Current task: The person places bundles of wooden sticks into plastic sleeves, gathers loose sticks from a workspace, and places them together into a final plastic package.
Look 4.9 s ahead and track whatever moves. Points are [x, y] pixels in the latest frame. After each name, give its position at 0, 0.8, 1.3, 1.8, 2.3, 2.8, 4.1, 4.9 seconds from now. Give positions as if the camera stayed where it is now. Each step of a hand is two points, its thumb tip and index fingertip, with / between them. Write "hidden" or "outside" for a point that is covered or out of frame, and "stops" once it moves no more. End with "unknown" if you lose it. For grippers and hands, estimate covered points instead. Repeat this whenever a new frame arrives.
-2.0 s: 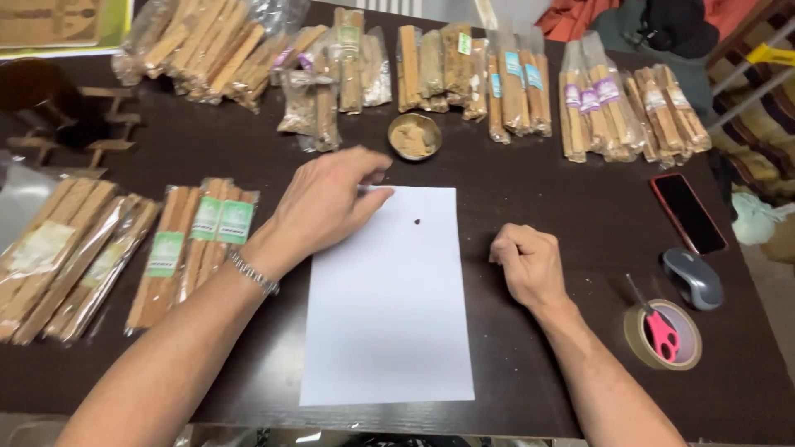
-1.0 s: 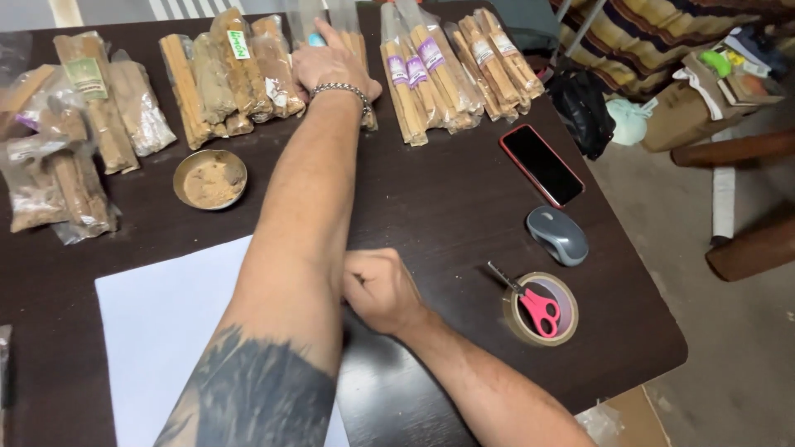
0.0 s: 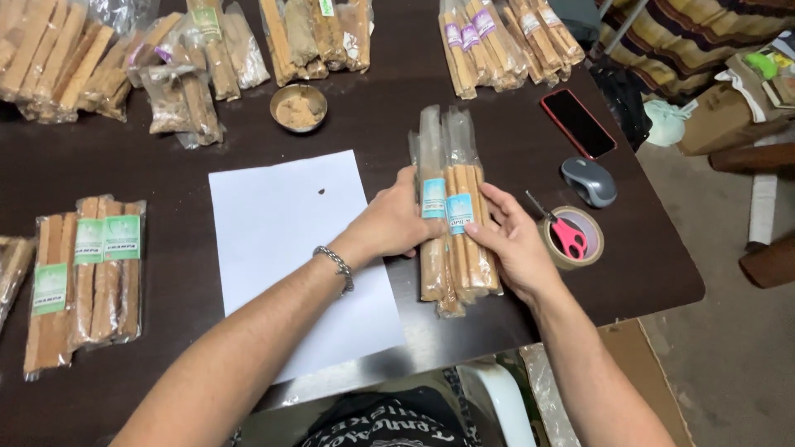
blue-label stick packet: [431, 211] [404, 218] [392, 212] stops
blue-label stick packet: [447, 255] [437, 242] stops
blue-label stick packet: hidden [454, 222] [457, 221] [457, 222] [459, 223] [459, 206] hidden hidden
blue-label stick packet: [483, 223] [493, 203] [500, 208] [496, 204] [501, 203] [496, 205] [428, 224] [420, 246]
left hand: [448, 229]/[416, 173] [417, 237]/[394, 206] [432, 346]/[437, 287] [439, 227]/[454, 221] [457, 237]/[466, 225] [489, 246]/[485, 232] [446, 232]/[445, 206] [444, 246]/[384, 262]
right hand: [465, 230]/[484, 186] [458, 294]/[460, 261] [451, 319]/[452, 285] [513, 249]/[514, 225] [524, 242]/[525, 211] [530, 241]/[520, 213] [428, 306]/[414, 278] [424, 310]/[426, 256]

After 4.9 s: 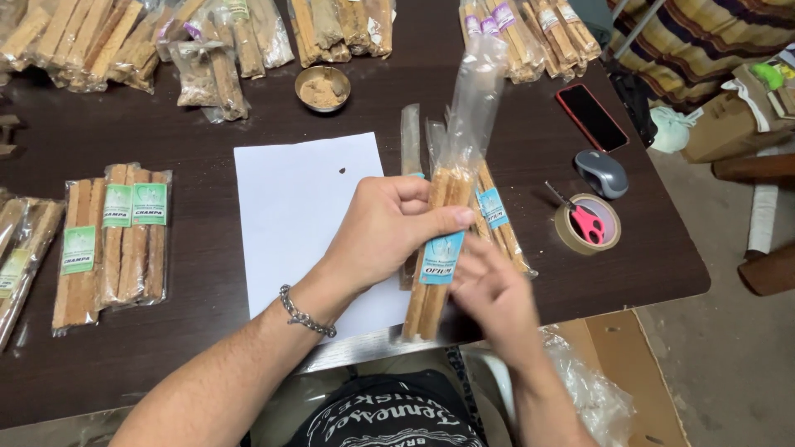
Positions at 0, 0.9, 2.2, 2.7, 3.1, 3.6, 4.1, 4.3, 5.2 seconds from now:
blue-label stick packet: [447, 217] [420, 282] [365, 409] [381, 395] [360, 394] [341, 348] [337, 349] [330, 336] [346, 302]
left hand: [471, 217]/[414, 230] [441, 283]/[442, 262] [373, 375]/[332, 390] [321, 360]/[331, 337] [350, 360]/[351, 290] [351, 322]/[328, 259] [352, 344]/[320, 265] [343, 348]/[303, 254] [278, 397]/[289, 421]
right hand: [446, 283]/[447, 234] [461, 214]/[440, 170] [374, 379]/[352, 390] [388, 379]/[352, 380] [371, 376]/[329, 389] [355, 354]/[354, 280] [355, 327]/[375, 334] [348, 302]/[372, 314] [357, 286]/[391, 300]

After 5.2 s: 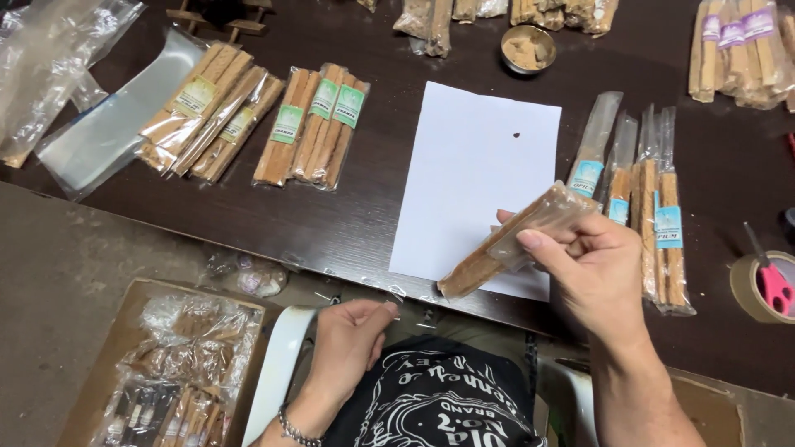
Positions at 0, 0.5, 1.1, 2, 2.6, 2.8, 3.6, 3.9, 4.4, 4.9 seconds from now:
blue-label stick packet: [586, 176] [586, 176] [586, 176] [586, 176] [586, 176] [586, 176] [586, 176] [594, 179] [541, 160] [515, 155]
blue-label stick packet: [515, 242] [509, 246] [500, 245] [499, 249] [491, 257] [467, 193] [359, 115] [355, 135] stops
left hand: [394, 305]/[398, 329] [497, 317]/[496, 340] [489, 271]/[441, 312] [493, 285]/[444, 303] [482, 313]/[481, 281] [441, 238]/[431, 237] [417, 147]/[409, 130] [594, 201]/[554, 164] [543, 176]/[533, 141] [637, 219]/[637, 173]
right hand: [523, 234]/[554, 260] [521, 232]/[556, 263] [503, 247]/[534, 272] [477, 277]/[498, 227] [493, 262]/[496, 226] [528, 254]/[547, 176] [677, 280]/[690, 259] [663, 281]/[680, 261] [673, 282]/[688, 262] [679, 282]/[687, 266]

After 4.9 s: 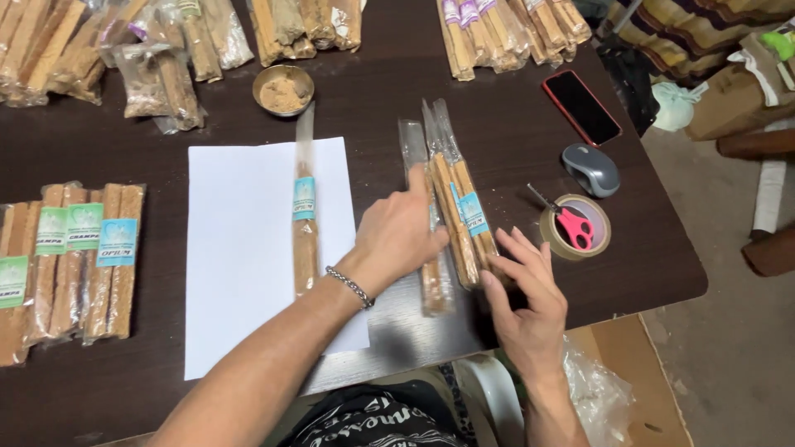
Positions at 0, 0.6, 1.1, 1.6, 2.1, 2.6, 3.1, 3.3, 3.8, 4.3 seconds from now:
blue-label stick packet: [427, 220] [445, 209] [431, 228] [425, 222] [428, 230] [438, 246] [426, 244] [427, 247] [439, 239] [445, 261]
left hand: [437, 226]/[422, 181] [441, 288]/[400, 237] [425, 318]/[415, 300] [409, 346]/[401, 305] [400, 349]/[393, 325] [402, 327]/[359, 321] [379, 328]/[390, 308] [387, 342]/[377, 304] [378, 335]/[373, 312] [396, 362]/[394, 323]
right hand: [486, 275]/[486, 258] [424, 238]/[420, 210] [408, 255]/[421, 220] [417, 232]/[421, 204] [430, 234]/[423, 208] [405, 285]/[406, 217] [426, 271]/[410, 201] [410, 280]/[402, 224] [416, 275]/[418, 225] [472, 288]/[437, 256]

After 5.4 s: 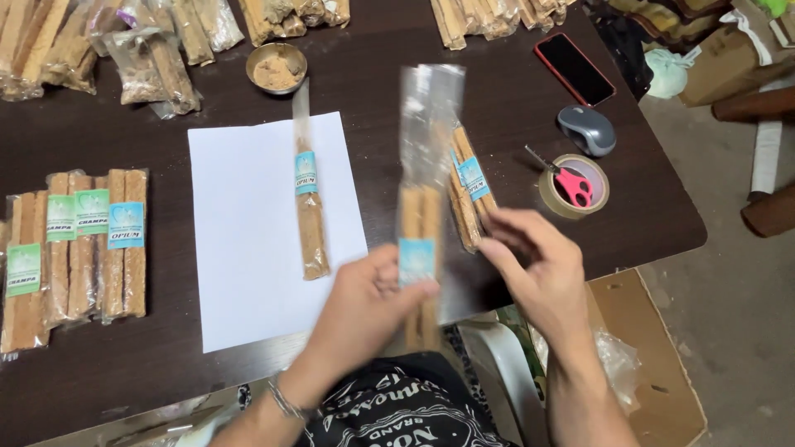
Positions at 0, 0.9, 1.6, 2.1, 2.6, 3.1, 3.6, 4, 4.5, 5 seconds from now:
blue-label stick packet: [421, 230] [401, 166] [392, 163] stops
blue-label stick packet: [472, 178] [474, 144] [426, 179] [448, 184] [459, 177] [465, 213] [453, 255] [453, 243] [427, 225] [428, 242]
left hand: [436, 287]/[434, 269] [406, 190]/[377, 151] [443, 218]/[446, 214] [438, 271]/[435, 247] [429, 299]/[428, 270] [436, 330]/[427, 315] [447, 330]/[443, 283] [441, 336]/[450, 322] [415, 378]/[427, 308] [411, 398]/[403, 268]
right hand: [482, 244]/[487, 213] [487, 207]/[500, 172] [457, 222]/[477, 175] [437, 212]/[445, 181] [455, 199]/[462, 177] [472, 201]/[455, 168] [454, 202]/[450, 201] [464, 171]/[447, 167] [447, 110]/[441, 47] [453, 117]/[422, 87]

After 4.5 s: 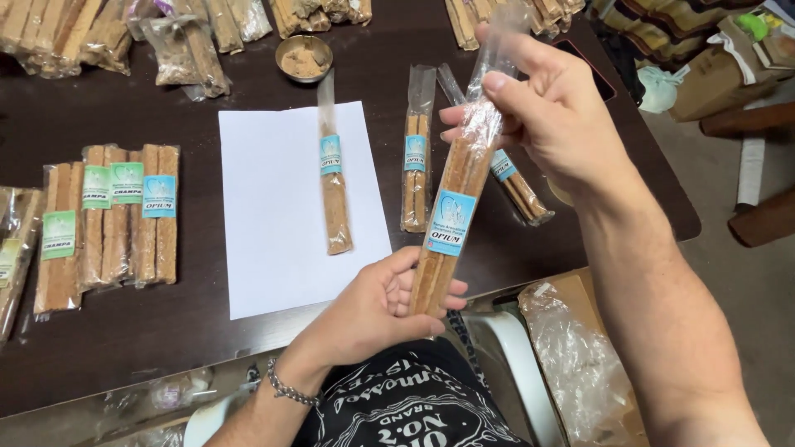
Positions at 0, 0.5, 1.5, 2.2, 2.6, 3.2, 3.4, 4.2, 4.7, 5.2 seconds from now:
blue-label stick packet: [499, 159] [499, 159] [499, 159] [499, 159] [499, 159] [499, 159] [499, 159] [546, 113] [550, 119] [532, 127]
blue-label stick packet: [462, 186] [464, 201] [417, 206] [419, 281] [392, 268] [420, 327] [456, 314] [535, 316] [549, 314] [550, 312]
left hand: [446, 330]/[454, 270] [442, 349]/[431, 234] [420, 306]/[366, 202] [408, 273]/[439, 169] [408, 261]/[386, 163] [443, 317]/[384, 231] [443, 298]/[412, 217] [493, 157]/[479, 173] [512, 170]/[503, 173] [515, 184]/[504, 194]
right hand: [485, 80]/[476, 30] [489, 88]/[462, 61] [419, 192]/[386, 190] [439, 241]/[417, 307] [437, 227]/[404, 223] [417, 306]/[413, 303] [461, 298]/[490, 313] [558, 300]/[574, 322] [570, 300]/[586, 322] [571, 297]/[586, 323]

